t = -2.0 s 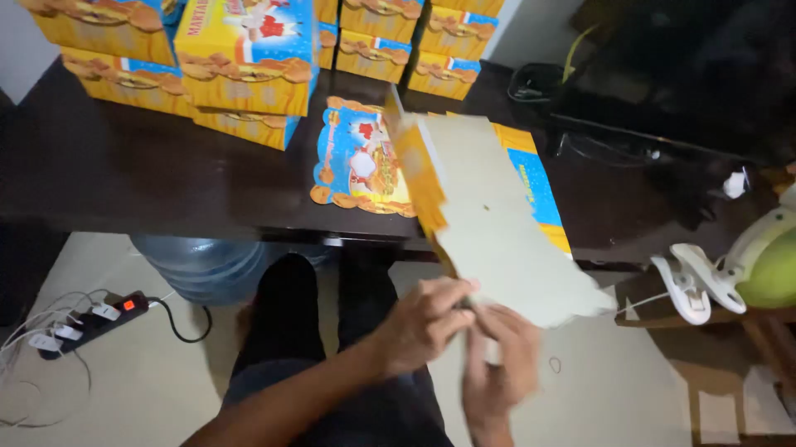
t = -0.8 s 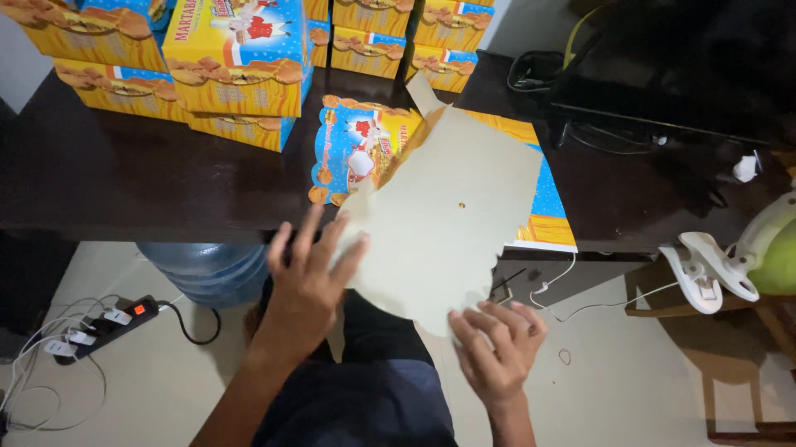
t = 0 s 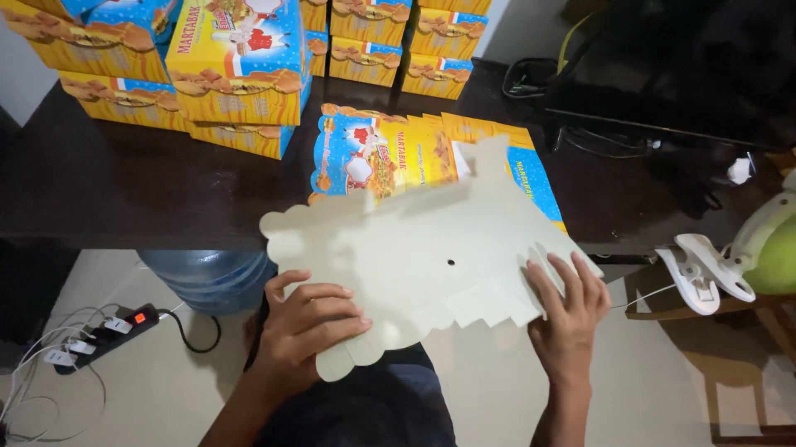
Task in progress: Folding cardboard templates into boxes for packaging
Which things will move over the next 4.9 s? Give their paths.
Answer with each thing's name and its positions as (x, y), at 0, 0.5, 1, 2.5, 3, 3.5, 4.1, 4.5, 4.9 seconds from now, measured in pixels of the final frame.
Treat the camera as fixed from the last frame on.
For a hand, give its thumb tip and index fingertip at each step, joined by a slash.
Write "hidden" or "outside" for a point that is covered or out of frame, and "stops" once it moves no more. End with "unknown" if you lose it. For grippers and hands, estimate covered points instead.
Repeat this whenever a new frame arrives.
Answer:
cardboard box template: (429, 258) (447, 225) (440, 211) (407, 178) (409, 176) stops
left hand: (346, 324)/(368, 328) (320, 228)/(300, 179) (338, 250)/(329, 215) (478, 262)/(478, 225) (467, 250)/(482, 225) (464, 251)/(484, 224) (468, 261)/(486, 225) (449, 248)/(474, 218) (459, 245)/(465, 229)
right hand: (557, 307)/(532, 267) (552, 282)/(532, 275) (526, 265)/(521, 258) (525, 246)/(520, 228) (519, 217)/(530, 212) (515, 219)/(532, 179) (494, 222)/(505, 188) (509, 228)/(513, 187) (533, 247)/(530, 237)

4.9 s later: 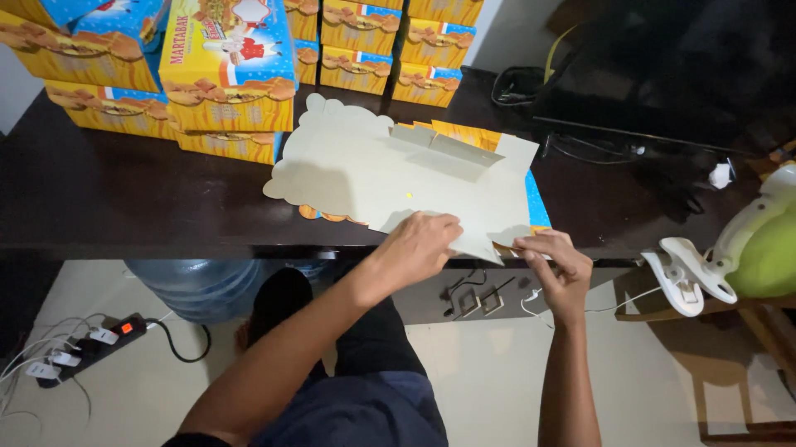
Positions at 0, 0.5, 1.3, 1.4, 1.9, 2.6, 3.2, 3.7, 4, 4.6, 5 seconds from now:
cardboard box template: (403, 180) (402, 182) (403, 177) (403, 176) (401, 177) (405, 176) (418, 192) (420, 187) stops
left hand: (449, 252)/(455, 236) (458, 227)/(448, 234) (455, 221)/(446, 190) (454, 222)/(445, 191) (444, 229)/(445, 192) (430, 221)/(443, 196) (439, 257)/(428, 214) (431, 237)/(428, 212) (425, 226)/(420, 214) (412, 211)/(414, 200) (413, 213)/(418, 195)
right hand: (522, 254)/(519, 243) (522, 260)/(514, 268) (469, 234)/(494, 227) (469, 236)/(495, 229) (467, 234)/(497, 230) (477, 239)/(495, 228) (505, 224)/(512, 211) (467, 237)/(456, 221) (439, 236)/(450, 219) (429, 214)/(452, 212) (427, 217)/(446, 204)

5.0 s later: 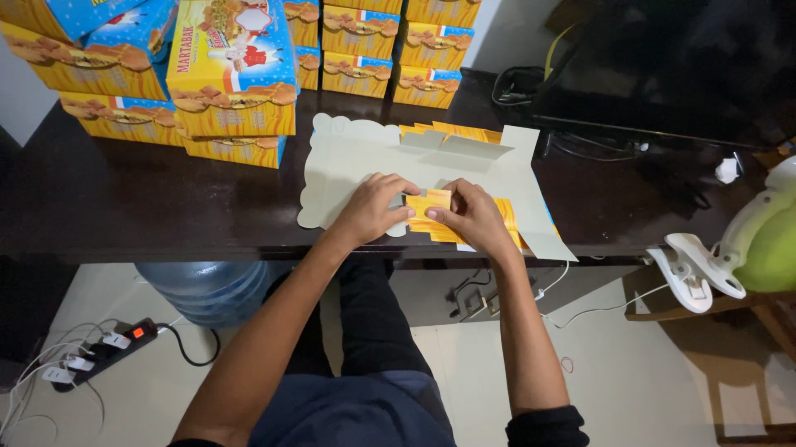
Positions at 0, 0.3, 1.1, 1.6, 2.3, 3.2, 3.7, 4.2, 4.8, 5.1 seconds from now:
left hand: (414, 212)/(418, 194) (413, 212)/(418, 196) (414, 212)/(417, 197) (414, 212)/(418, 198) (422, 218)/(420, 198) (397, 235)/(401, 199) (399, 208)/(399, 204) (399, 200)/(405, 174) (405, 219)/(398, 171) (393, 217)/(397, 175)

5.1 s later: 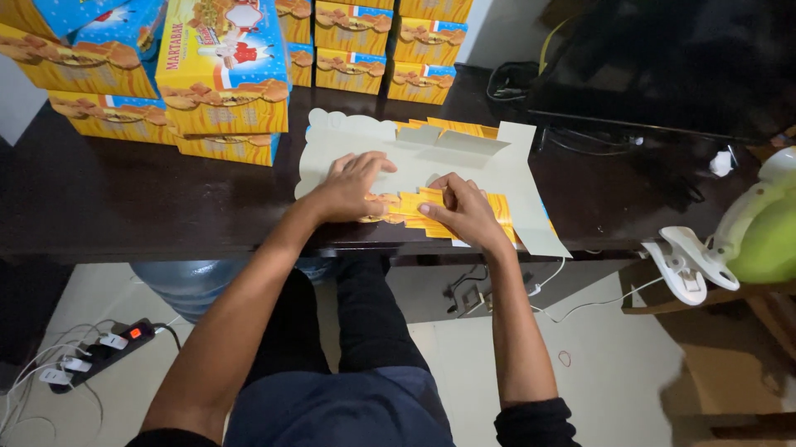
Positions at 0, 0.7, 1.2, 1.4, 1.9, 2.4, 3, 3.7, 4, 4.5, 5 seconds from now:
cardboard box template: (415, 175) (415, 175) (418, 175) (417, 174) (417, 174) (423, 178) (425, 180) (427, 182) (427, 181) (423, 185) (442, 225)
left hand: (388, 213)/(393, 172) (346, 210)/(369, 186) (323, 204)/(353, 182) (318, 206)/(350, 183) (323, 197)/(346, 185) (323, 235)/(342, 197) (335, 216)/(334, 211) (332, 219)/(335, 201) (333, 226)/(338, 201) (350, 251)/(357, 241) (428, 345)/(440, 334)
right hand: (421, 212)/(432, 193) (420, 212)/(432, 193) (421, 209)/(433, 191) (422, 211)/(433, 193) (423, 213)/(433, 193) (431, 212)/(437, 194) (440, 219)/(447, 199) (441, 219)/(447, 199) (443, 220)/(446, 199) (455, 222)/(470, 191) (441, 313)/(424, 301)

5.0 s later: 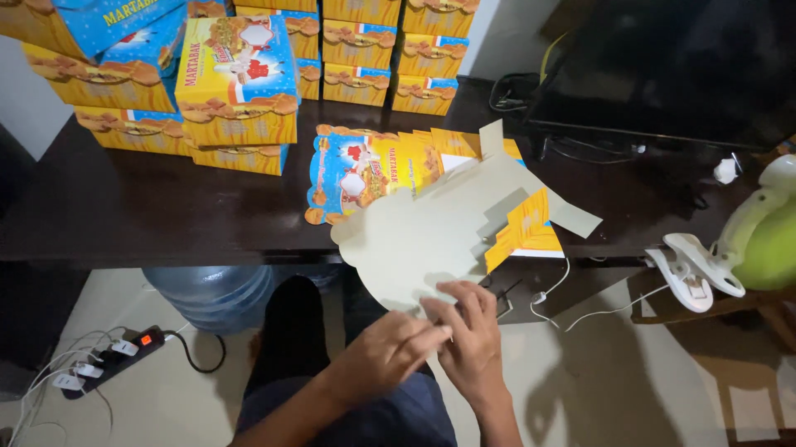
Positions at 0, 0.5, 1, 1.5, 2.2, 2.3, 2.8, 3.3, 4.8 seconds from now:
cardboard box template: (445, 228) (426, 237) (402, 222) (405, 235) (402, 208) (402, 210) (405, 215) (406, 204) (404, 202)
left hand: (432, 345)/(444, 333) (381, 338)/(383, 269) (354, 314)/(359, 266) (339, 309)/(358, 311) (379, 294)/(380, 271) (380, 303)/(382, 281) (383, 309)/(387, 286) (385, 266)/(375, 270) (416, 279)/(424, 261)
right hand: (445, 314)/(428, 302) (478, 343)/(450, 331) (480, 317)/(453, 281) (475, 332)/(456, 316) (455, 288)/(446, 276) (453, 296)/(447, 283) (439, 313)/(443, 296) (445, 277)/(455, 278) (444, 278)/(430, 267)

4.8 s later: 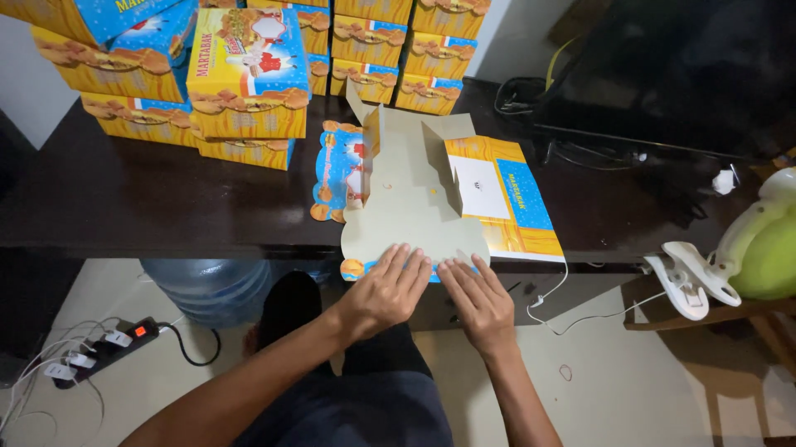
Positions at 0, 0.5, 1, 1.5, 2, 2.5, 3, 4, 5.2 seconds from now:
cardboard box template: (412, 202) (412, 201) (405, 208) (405, 205) (404, 204) (405, 202) (406, 211) (413, 184) (408, 188)
left hand: (421, 279)/(429, 262) (416, 288)/(431, 260) (425, 219)/(444, 203) (371, 182)/(382, 170) (366, 175)/(371, 162) (352, 156)/(367, 158) (319, 277)/(369, 227) (379, 188)/(347, 175) (382, 204)/(356, 167)
right hand: (449, 279)/(436, 268) (450, 280)/(435, 258) (446, 291)/(434, 270) (431, 204)/(427, 183) (433, 193)/(441, 178) (434, 191)/(441, 176) (453, 212)/(440, 193) (438, 231)/(464, 222) (445, 186)/(460, 178)

